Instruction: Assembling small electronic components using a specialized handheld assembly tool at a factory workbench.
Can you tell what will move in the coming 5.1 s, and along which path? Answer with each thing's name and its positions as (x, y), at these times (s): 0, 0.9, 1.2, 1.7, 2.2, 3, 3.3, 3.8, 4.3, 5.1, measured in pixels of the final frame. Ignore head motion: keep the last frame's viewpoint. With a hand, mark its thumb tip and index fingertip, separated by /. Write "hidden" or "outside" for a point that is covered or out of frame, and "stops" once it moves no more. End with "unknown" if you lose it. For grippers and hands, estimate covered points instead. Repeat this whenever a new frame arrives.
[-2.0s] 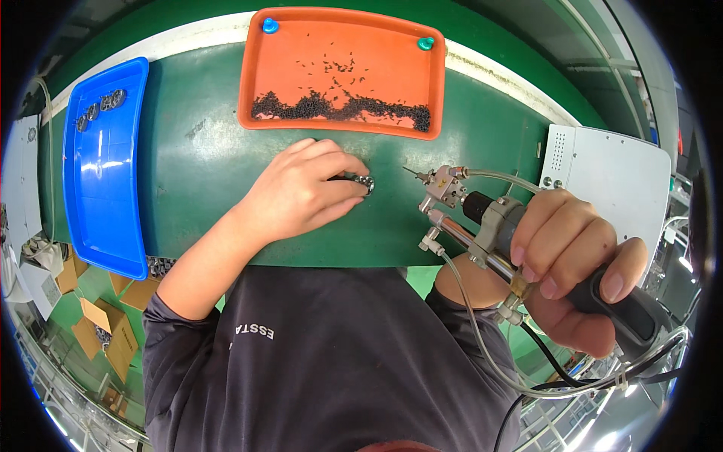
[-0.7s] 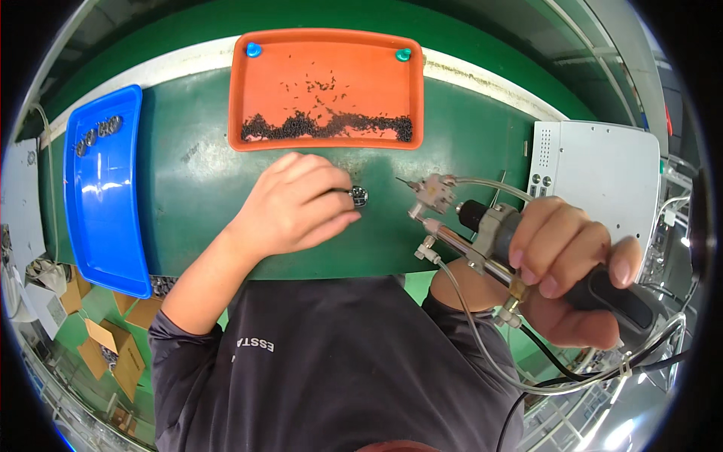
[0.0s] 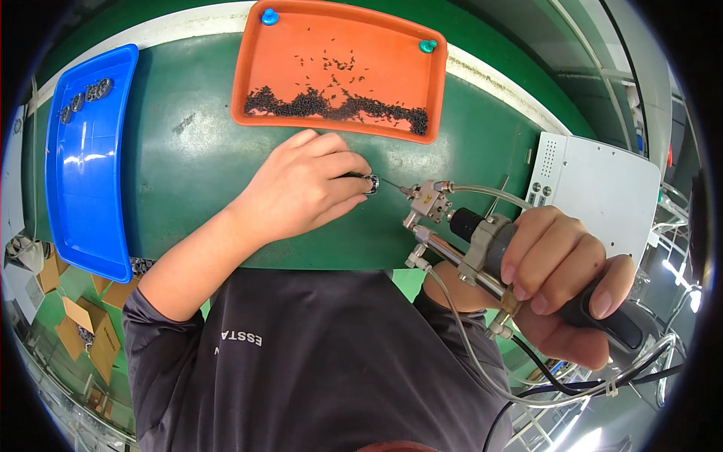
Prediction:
gray auto-feed electric screwdriver: (508, 253) (492, 244) (485, 252) (525, 257) (490, 263) (477, 255) (474, 274) (534, 288) (528, 268) (554, 249)
small round black and silver component: (369, 183) (371, 181) (369, 185) (370, 181) (372, 179) (372, 179) (378, 177) (108, 99) (118, 77) (118, 75)
left hand: (353, 201)/(361, 189) (357, 200)/(362, 187) (359, 200)/(360, 191) (356, 195)/(364, 186) (356, 197)/(365, 185) (356, 197)/(365, 183) (358, 195)/(359, 185) (125, 118)/(119, 113) (117, 74)/(111, 77) unknown
right hand: (589, 378)/(603, 310) (574, 386)/(581, 310) (553, 366)/(565, 285) (606, 370)/(618, 296) (569, 398)/(584, 325) (563, 401)/(573, 319) (530, 384)/(544, 307) (581, 362)/(595, 299) (576, 345)/(585, 280) (564, 345)/(605, 290)

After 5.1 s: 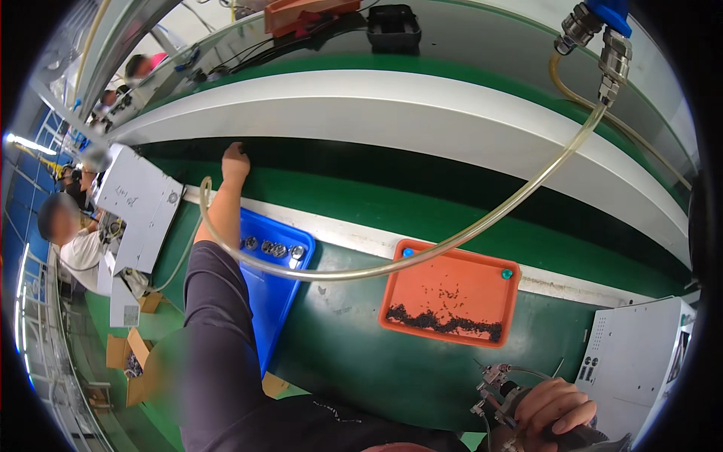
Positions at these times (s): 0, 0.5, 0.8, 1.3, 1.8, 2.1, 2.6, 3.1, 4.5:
gray auto-feed electric screwdriver: (531, 408) (530, 426) (524, 418) (524, 415) (524, 413) (523, 416) (518, 418) (525, 423) (510, 413)
small round black and silver component: (241, 148) (315, 261) (365, 309) (442, 376) (440, 374) (441, 374) (451, 374) (469, 373) (455, 375)
left hand: (241, 153)/(239, 142) (315, 271)/(310, 244) (429, 380)/(442, 360) (439, 375)/(446, 368) (436, 374)/(441, 368) (431, 384)/(434, 370) (443, 388)/(447, 380) (460, 375)/(463, 372) (444, 384)/(449, 377)
right hand: outside/(563, 425) outside/(562, 431) outside/(566, 438) outside/(563, 442) outside/(562, 441) outside/(562, 444) outside/(561, 443) outside/(570, 447) outside/(545, 441)

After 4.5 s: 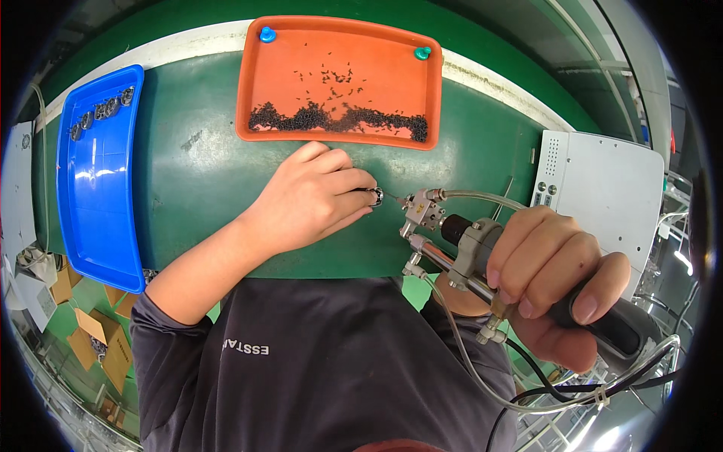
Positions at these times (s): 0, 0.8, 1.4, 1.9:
gray auto-feed electric screwdriver: (498, 253) (485, 246) (516, 260) (513, 254)
right hand: (575, 381)/(585, 313) (568, 381)/(574, 310) (591, 367)/(600, 296) (604, 364)/(609, 297)

